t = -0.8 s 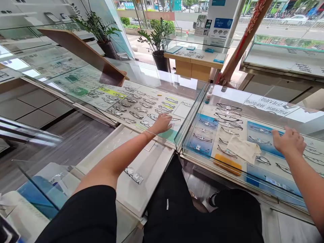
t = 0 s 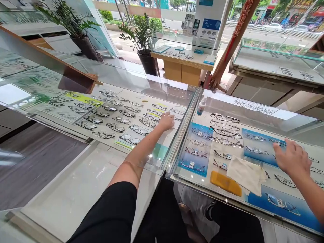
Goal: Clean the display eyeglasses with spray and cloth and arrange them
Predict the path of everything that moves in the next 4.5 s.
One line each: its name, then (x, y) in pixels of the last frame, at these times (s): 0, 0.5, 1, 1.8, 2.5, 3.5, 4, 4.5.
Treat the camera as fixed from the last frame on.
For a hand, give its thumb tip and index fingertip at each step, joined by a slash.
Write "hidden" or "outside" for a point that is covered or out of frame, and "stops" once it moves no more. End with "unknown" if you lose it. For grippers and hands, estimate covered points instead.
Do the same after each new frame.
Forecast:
black-framed eyeglasses: (224, 118) (224, 118) (224, 118) (224, 118) (226, 118) (184, 166) (139, 179) (157, 138)
left hand: (174, 123)/(176, 120) (175, 122)/(176, 120) (174, 122)/(175, 120) (133, 202)/(135, 202) (228, 124)/(226, 125) (198, 237)/(193, 211) (132, 192)/(132, 192) (156, 151)/(160, 141)

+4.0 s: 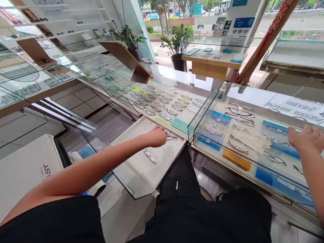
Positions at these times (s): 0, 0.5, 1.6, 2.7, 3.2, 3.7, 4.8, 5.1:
black-framed eyeglasses: (169, 138) (182, 117) (193, 110) hidden hidden hidden (194, 107) (194, 107)
thin metal-framed eyeglasses: (240, 110) (240, 110) (240, 110) (240, 110) (240, 110) (247, 98) (175, 127) (182, 118)
left hand: (167, 139)/(166, 140) (182, 123)/(184, 117) (192, 114)/(195, 112) (213, 133)/(201, 135) (241, 107)/(237, 109) (243, 105)/(244, 100) (171, 134)/(175, 132) (179, 123)/(185, 120)
right hand: (294, 124)/(307, 126) (291, 125)/(307, 126) (290, 126)/(307, 126) (290, 125)/(302, 127) (289, 124)/(300, 125) (290, 125)/(300, 126) (292, 124)/(306, 125) (290, 124)/(306, 126)

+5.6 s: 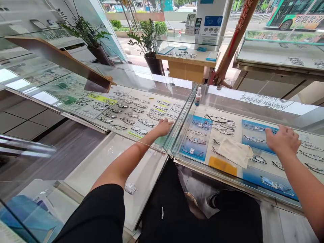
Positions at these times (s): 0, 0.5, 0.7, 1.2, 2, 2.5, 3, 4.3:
dark oval-framed eyeglasses: (220, 121) (220, 121) (220, 121) (220, 121) (218, 120) (221, 118) (223, 118) (151, 147)
left hand: (168, 129)/(173, 128) (169, 131)/(173, 129) (171, 132)/(174, 128) (156, 149)/(156, 149) (216, 130)/(213, 131) (225, 119)/(219, 119) (228, 123)/(221, 122) (146, 153)/(151, 151)

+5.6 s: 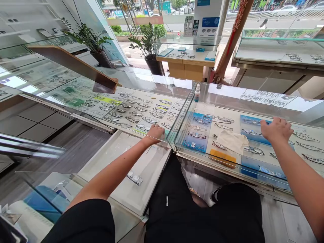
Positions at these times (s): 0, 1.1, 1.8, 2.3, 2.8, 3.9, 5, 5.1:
slim wire-framed eyeglasses: (223, 121) (222, 120) (199, 144) (153, 153) (160, 138) (163, 139) hidden hidden
white display drawer with glass front: (127, 172) (127, 172) (127, 172) (127, 172) (127, 172) (127, 172) (141, 153) (141, 153)
left hand: (162, 136)/(163, 136) (219, 126)/(217, 122) (194, 154)/(192, 148) (152, 162)/(148, 157) (163, 145)/(164, 137) (146, 191)/(144, 185) (136, 163)/(123, 162) (138, 159)/(125, 159)

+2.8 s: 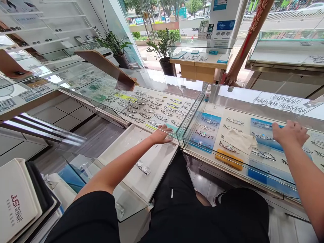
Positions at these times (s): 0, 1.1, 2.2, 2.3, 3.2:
white display drawer with glass front: (138, 163) (138, 163) (151, 146) (151, 145) (159, 128)
left hand: (171, 140)/(173, 133) (155, 177)/(153, 172) (147, 152)/(136, 151) (149, 149)/(138, 148) (159, 133)/(154, 127)
right hand: (275, 121)/(289, 121) (274, 121)/(288, 121) (275, 122)/(287, 121) (275, 122)/(287, 121) (233, 136)/(237, 134)

